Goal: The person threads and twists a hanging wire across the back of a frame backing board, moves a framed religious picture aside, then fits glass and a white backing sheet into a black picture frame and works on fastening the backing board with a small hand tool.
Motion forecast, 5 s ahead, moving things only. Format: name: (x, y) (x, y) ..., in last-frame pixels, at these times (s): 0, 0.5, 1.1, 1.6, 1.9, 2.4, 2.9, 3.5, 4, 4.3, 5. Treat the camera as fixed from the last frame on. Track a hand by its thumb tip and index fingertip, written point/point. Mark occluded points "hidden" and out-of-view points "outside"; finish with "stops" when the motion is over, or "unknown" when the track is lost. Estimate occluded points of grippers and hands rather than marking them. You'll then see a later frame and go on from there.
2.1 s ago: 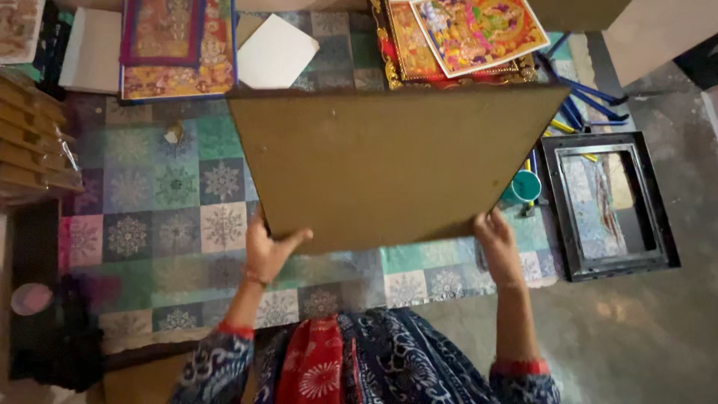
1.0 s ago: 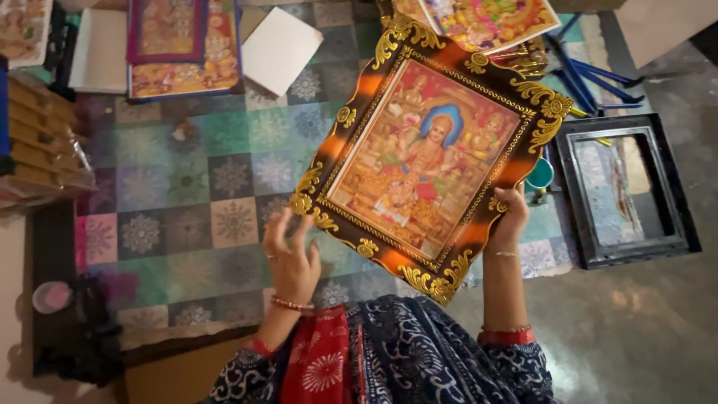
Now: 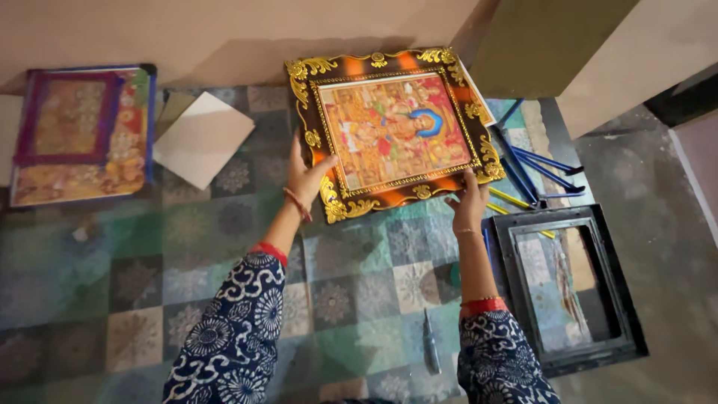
ornate framed deity picture: (393, 132) (392, 111) (400, 125) stops
black-backed ornate picture frame: (567, 286) (567, 286) (567, 286) (564, 278) (564, 275) (612, 279) (505, 279) (260, 267) (200, 354) (265, 380) (267, 317)
left hand: (336, 156)/(306, 123) (334, 142)/(305, 113) (254, 219)/(221, 213) (222, 323)/(211, 310) (260, 323)/(254, 304) (253, 332)/(257, 314) (260, 324)/(284, 288) (121, 352)/(133, 316) outside/(123, 392) outside (218, 397)/(223, 403)
right hand: (471, 167)/(470, 167) (463, 153)/(466, 171) (481, 236)/(471, 248) (541, 310)/(565, 315) (514, 313)/(551, 307) (547, 347)/(577, 347) (525, 384)/(517, 339) (369, 315)/(348, 302) (414, 302)/(375, 283) (493, 302)/(434, 276) (492, 308)/(451, 278)

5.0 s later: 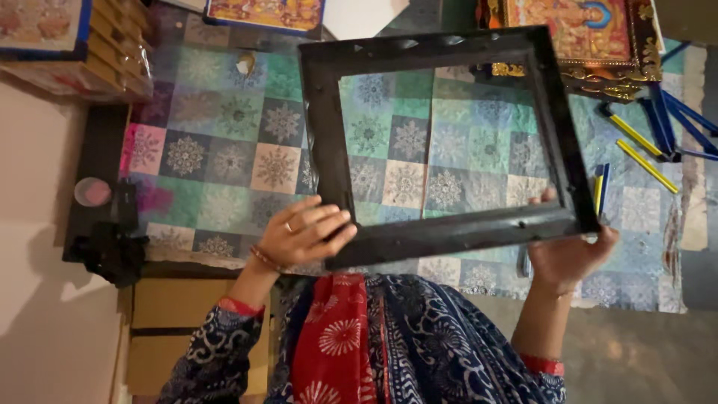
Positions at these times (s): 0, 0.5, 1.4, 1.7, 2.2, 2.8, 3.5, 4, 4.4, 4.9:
ornate framed deity picture: (570, 28) (570, 28) (570, 28) (570, 28) (570, 28) (553, 16) (556, 8) (560, 13) stops
black-backed ornate picture frame: (443, 146) (411, 162) (425, 169) stops
colourful deity print with white back: (654, 18) (654, 18) (654, 18) (651, 14) (641, 23) (640, 25) outside (692, 148) (505, 118) (488, 202)
left hand: (345, 229)/(355, 230) (305, 200)/(332, 185) (435, 60)/(423, 58) (430, 84)/(427, 90) (440, 126)/(459, 133) (472, 106)/(475, 122) (469, 97)/(445, 112) (449, 163)/(456, 158) (381, 183)/(386, 182) (296, 103)/(304, 102)
right hand: (606, 228)/(570, 193) (499, 247)/(488, 229) (639, 103)/(621, 112) (632, 61)/(613, 70) (614, 69)/(601, 77) (630, 73)/(619, 78) outside (597, 214)/(592, 210) (613, 173)/(595, 184) (563, 237)/(554, 231)

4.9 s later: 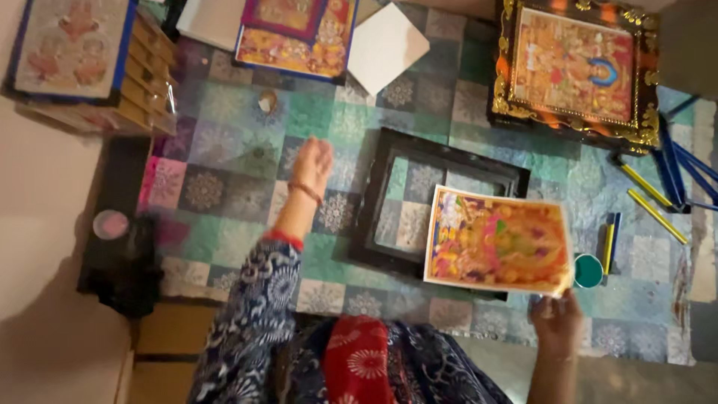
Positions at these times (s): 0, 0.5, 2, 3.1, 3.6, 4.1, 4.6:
colourful deity print with white back: (498, 241) (483, 235) (595, 245) stops
left hand: (311, 135)/(318, 132) (300, 82)/(289, 78) (362, 215)/(371, 209) (375, 196)/(370, 178) (373, 199)/(368, 180) (376, 197)/(370, 176) (375, 193)/(370, 172)
right hand: (571, 279)/(562, 271) (544, 273)/(538, 273) (513, 263)/(498, 253) (482, 265)/(482, 255) (483, 270)/(484, 259) (483, 265)/(483, 256) (482, 259)/(484, 251)

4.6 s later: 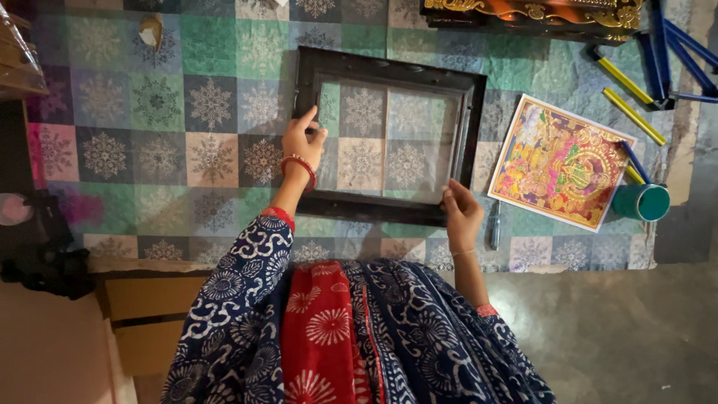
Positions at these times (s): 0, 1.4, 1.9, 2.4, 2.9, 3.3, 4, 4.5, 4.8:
colourful deity print with white back: (561, 164) (561, 164) (561, 164) (561, 164) (561, 164) (561, 164) (563, 161) (570, 161) (506, 159)
left hand: (326, 130)/(317, 106) (324, 131)/(317, 104) (324, 131)/(319, 102) (324, 134)/(317, 117) (323, 183)/(324, 161) (319, 181)/(322, 162) (349, 183)/(352, 159) (360, 191)/(366, 166) (437, 188)/(456, 161)
right hand: (448, 188)/(451, 179) (453, 180)/(456, 168) (453, 177)/(456, 168) (449, 174)/(454, 163) (450, 175)/(457, 167) (463, 178)/(471, 171) (475, 174)/(510, 153) (502, 166)/(510, 157) (498, 198)/(503, 190)

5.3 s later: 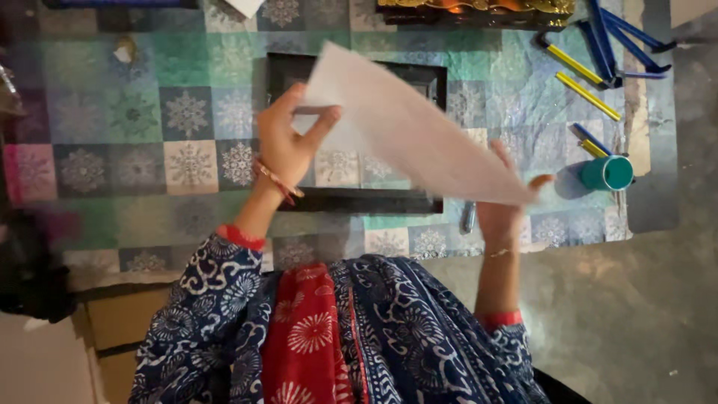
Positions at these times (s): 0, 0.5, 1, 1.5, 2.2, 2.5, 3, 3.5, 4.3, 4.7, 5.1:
colourful deity print with white back: (409, 129) (353, 143) (358, 145) (361, 136) (361, 134) (362, 133) (358, 133) stops
left hand: (337, 114)/(328, 102) (307, 135)/(299, 131) (297, 141)/(292, 120) (295, 135)/(293, 114) (296, 134)/(294, 115) (310, 126)/(298, 100) (334, 136)/(317, 102) unknown
right hand: (553, 179)/(504, 145) (429, 154)/(419, 149) (425, 167)/(432, 162) (425, 165)/(434, 159) (427, 165)/(433, 159) (425, 154)/(435, 142) (386, 136)/(400, 105) (388, 139)/(402, 109) stops

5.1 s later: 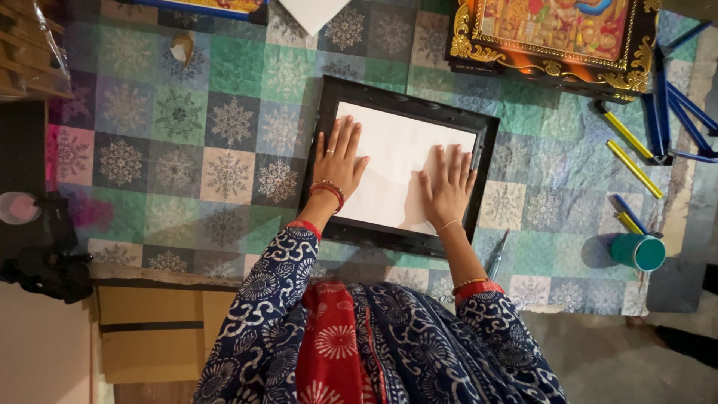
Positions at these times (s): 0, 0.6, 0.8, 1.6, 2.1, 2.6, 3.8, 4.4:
left hand: (367, 158)/(357, 123) (367, 158)/(357, 123) (366, 159)/(356, 124) (364, 159)/(354, 123) (317, 173)/(294, 142) (303, 189)/(288, 164) (286, 195)/(269, 168) (287, 208)/(268, 183)
right hand: (421, 171)/(441, 144) (422, 171)/(441, 143) (420, 171)/(440, 144) (418, 170)/(437, 142) (439, 224)/(464, 204) (430, 252)/(461, 236) (458, 250)/(483, 239) (516, 202)/(534, 188)

